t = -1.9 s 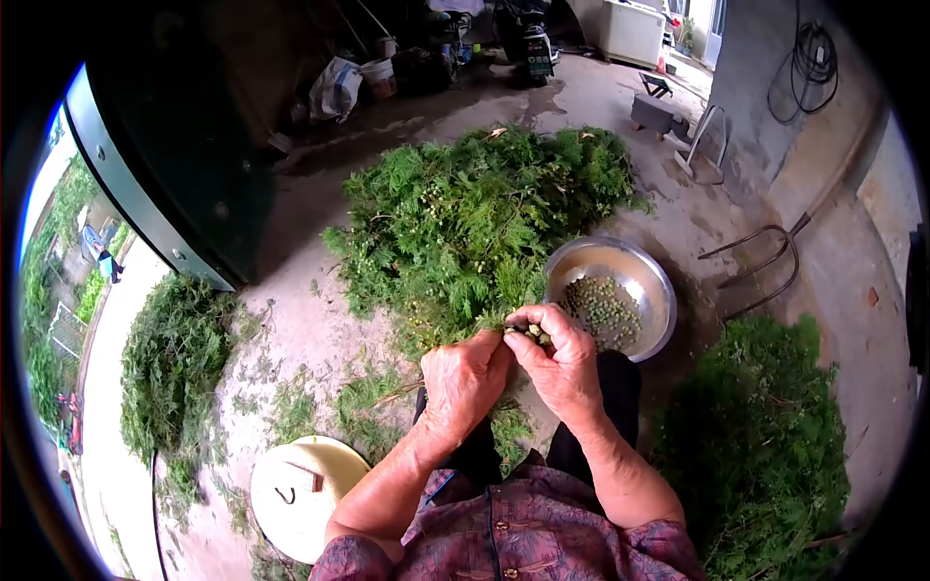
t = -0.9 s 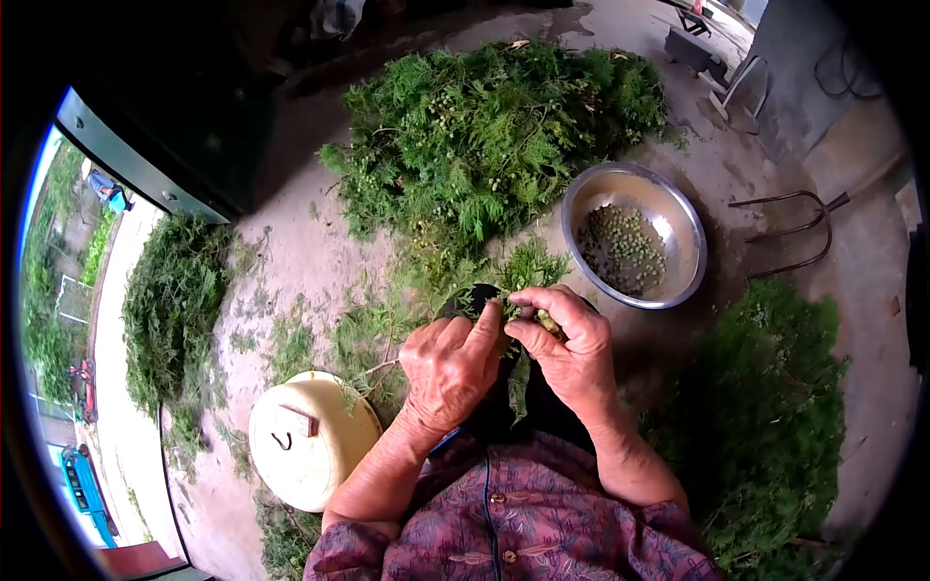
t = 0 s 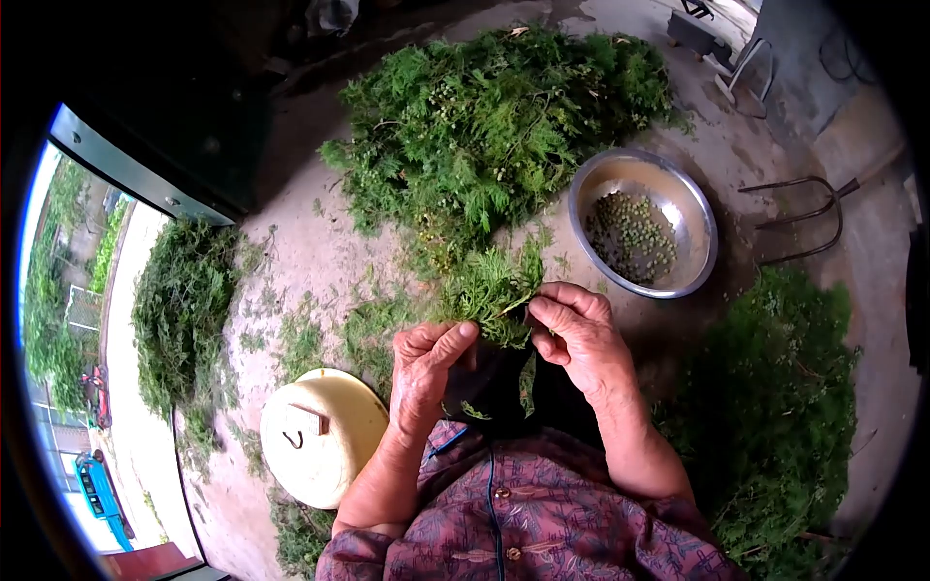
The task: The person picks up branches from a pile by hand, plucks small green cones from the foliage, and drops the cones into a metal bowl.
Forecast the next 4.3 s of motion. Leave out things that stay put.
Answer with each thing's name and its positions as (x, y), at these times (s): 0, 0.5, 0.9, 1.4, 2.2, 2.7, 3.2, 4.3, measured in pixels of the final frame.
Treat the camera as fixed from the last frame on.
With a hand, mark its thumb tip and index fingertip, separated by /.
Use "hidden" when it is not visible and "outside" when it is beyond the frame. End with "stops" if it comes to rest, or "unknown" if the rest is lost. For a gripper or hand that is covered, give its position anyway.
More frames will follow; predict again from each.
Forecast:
small cypress sprig: (490, 298) (495, 308) (499, 322) (366, 296) (366, 296) (383, 294) (377, 303) (446, 310)
handful of small green cones: hidden hidden hidden (651, 296) (688, 240) hidden hidden hidden
left hand: (469, 325)/(471, 356) (472, 329)/(466, 370) (475, 337)/(475, 362) (374, 314)/(372, 297) (332, 304)/(333, 293) (349, 308)/(351, 300) (369, 326)/(361, 317) (409, 327)/(406, 316)
right hand: (538, 301)/(530, 300) (514, 335)/(508, 323) (536, 320)/(529, 306) (660, 278)/(657, 278) (706, 220)/(691, 216) (560, 199)/(547, 202) (468, 283)/(470, 266) (533, 271)/(526, 277)

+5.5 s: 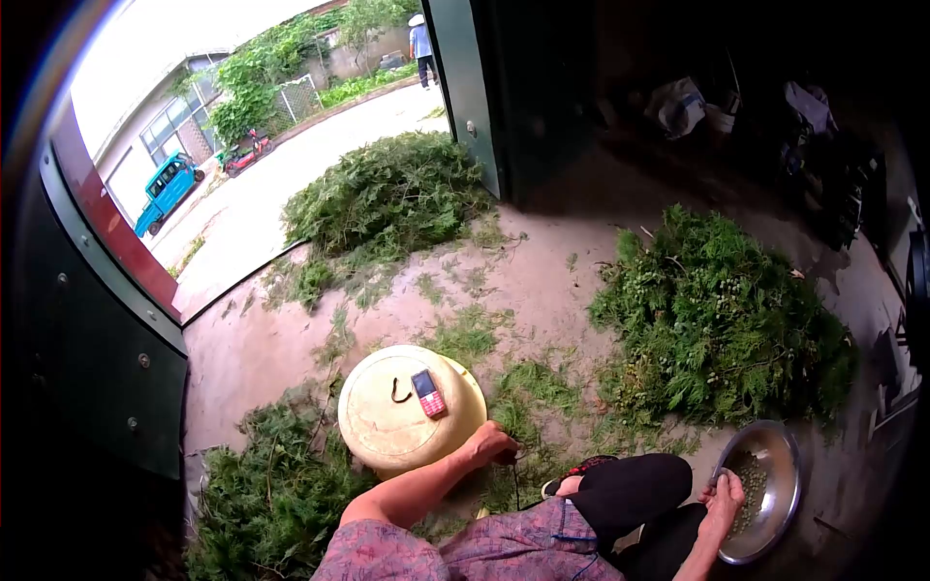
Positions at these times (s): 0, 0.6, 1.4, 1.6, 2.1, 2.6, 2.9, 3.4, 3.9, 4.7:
forked cypress branch with cones: (734, 353) (734, 353) (734, 353) (734, 353) (734, 353) (738, 350) (729, 363) (752, 352) (753, 354) (720, 413)
left hand: (517, 437)/(506, 439) (522, 300)/(525, 289) (727, 451)/(733, 444) (715, 443)/(724, 438) (708, 423)/(719, 416) (706, 427)/(712, 421) (701, 437)/(709, 432) (708, 426)/(711, 421) (720, 379)/(714, 374) (698, 367)/(697, 372)
right hand: (724, 475)/(723, 469) (725, 487)/(724, 479) (718, 445)/(713, 443) (726, 420)/(722, 418) (764, 362)/(777, 355) (764, 366)/(772, 361) (762, 372)/(765, 364) (780, 361)/(787, 371) (780, 392)/(772, 393) (700, 495)/(702, 488)

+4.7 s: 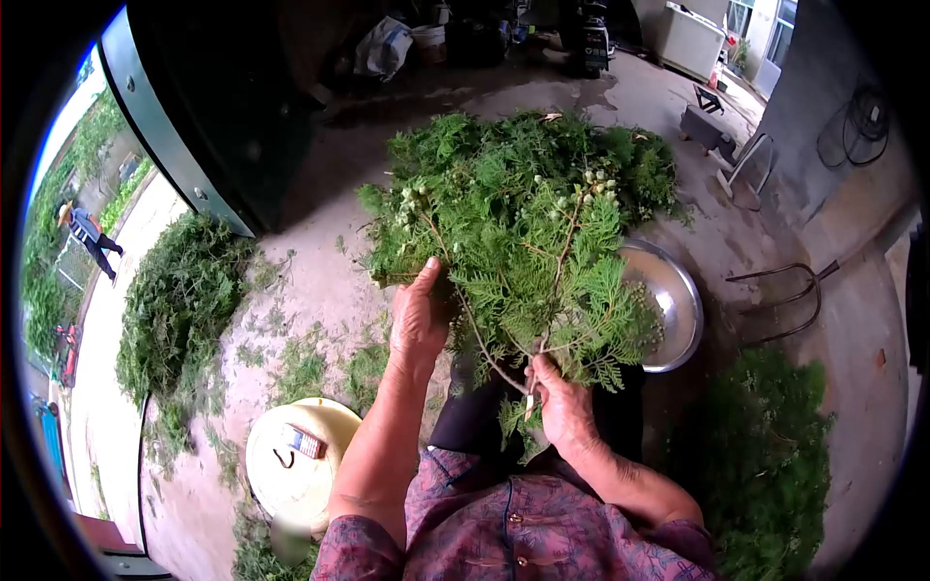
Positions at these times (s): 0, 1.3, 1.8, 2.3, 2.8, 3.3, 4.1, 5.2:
forked cypress branch with cones: (520, 276) (533, 393) (542, 390) (534, 398) (541, 398) (548, 402) (548, 408) (542, 408)
handful of small green cones: hidden (533, 390) (533, 375) (534, 359) (534, 342) (565, 341) (565, 344) (551, 358)
left hand: (434, 264)/(442, 267) (522, 389)/(518, 375) (528, 386)/(526, 367) (523, 357)/(520, 354) (525, 352)/(523, 354) (536, 359)/(530, 363) (543, 374)/(531, 367) (521, 348)/(520, 348)
right hand: (538, 362)/(539, 353) (533, 396)/(538, 380) (585, 372)/(583, 369) (580, 349)/(569, 342) (534, 349)/(533, 330) (556, 348)/(555, 337) (556, 347)/(547, 336) (526, 367)/(532, 347)

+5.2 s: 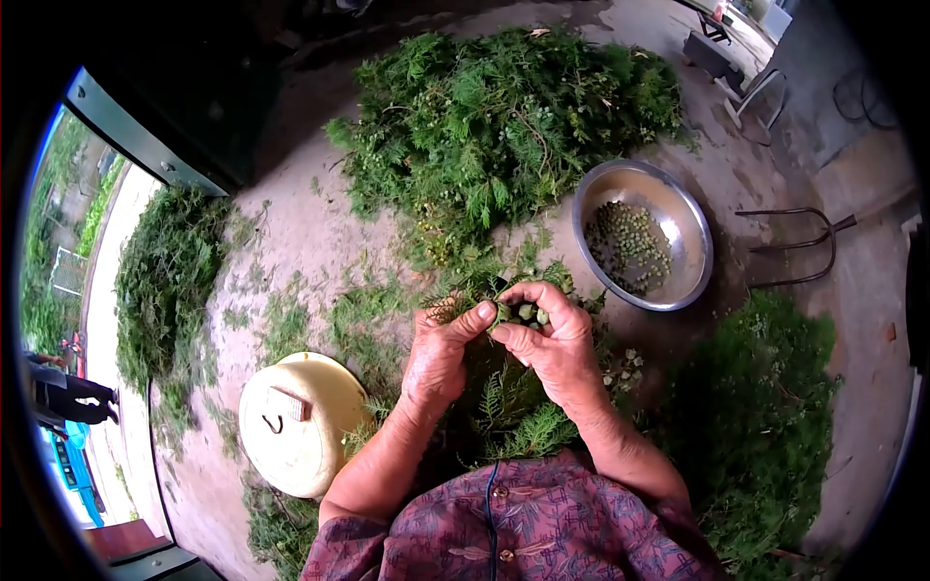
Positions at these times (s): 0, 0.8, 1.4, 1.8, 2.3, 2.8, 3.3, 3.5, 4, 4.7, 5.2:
forked cypress branch with cones: (523, 375) (541, 360) (548, 354) (545, 354) (544, 365) (540, 363) (541, 376) (543, 377) (547, 374) stops
handful of small green cones: (530, 314) (661, 279) hidden hidden hidden hidden hidden hidden hidden hidden hidden
handful of small green cones: hidden hidden hidden hidden hidden hidden (551, 308) (551, 310) (559, 302) (586, 272) (590, 277)
left hand: (489, 301)/(489, 301) (451, 287)/(422, 260) (513, 314)/(496, 305) (526, 322)/(517, 293) (539, 304)/(526, 291) (537, 303)/(535, 291) (546, 322)/(544, 305) (547, 323)/(545, 309) (549, 329)/(546, 314) (539, 314)/(541, 309) (541, 309)/(540, 310)
right hand: (497, 326)/(504, 299) (670, 262)/(666, 259) (667, 234)/(659, 228) (568, 263)/(558, 247) (575, 284)/(569, 258) (580, 296)/(578, 269) (557, 317)/(552, 289) (555, 316)/(553, 294) (564, 297)/(556, 291) (599, 265)/(590, 263) (544, 313)/(547, 291)

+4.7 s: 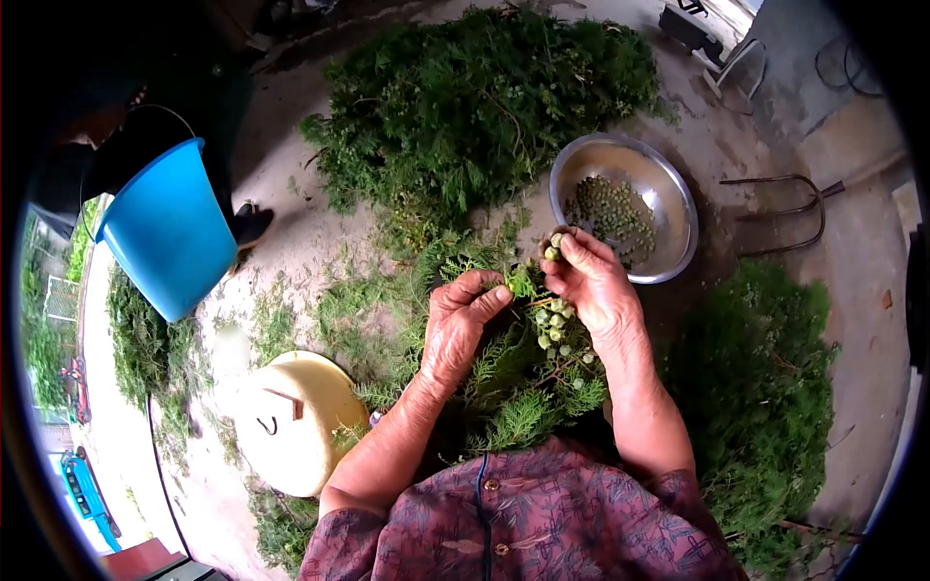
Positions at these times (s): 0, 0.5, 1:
right hand: (567, 239)/(558, 237) (511, 293)/(513, 270) (573, 231)/(562, 230)

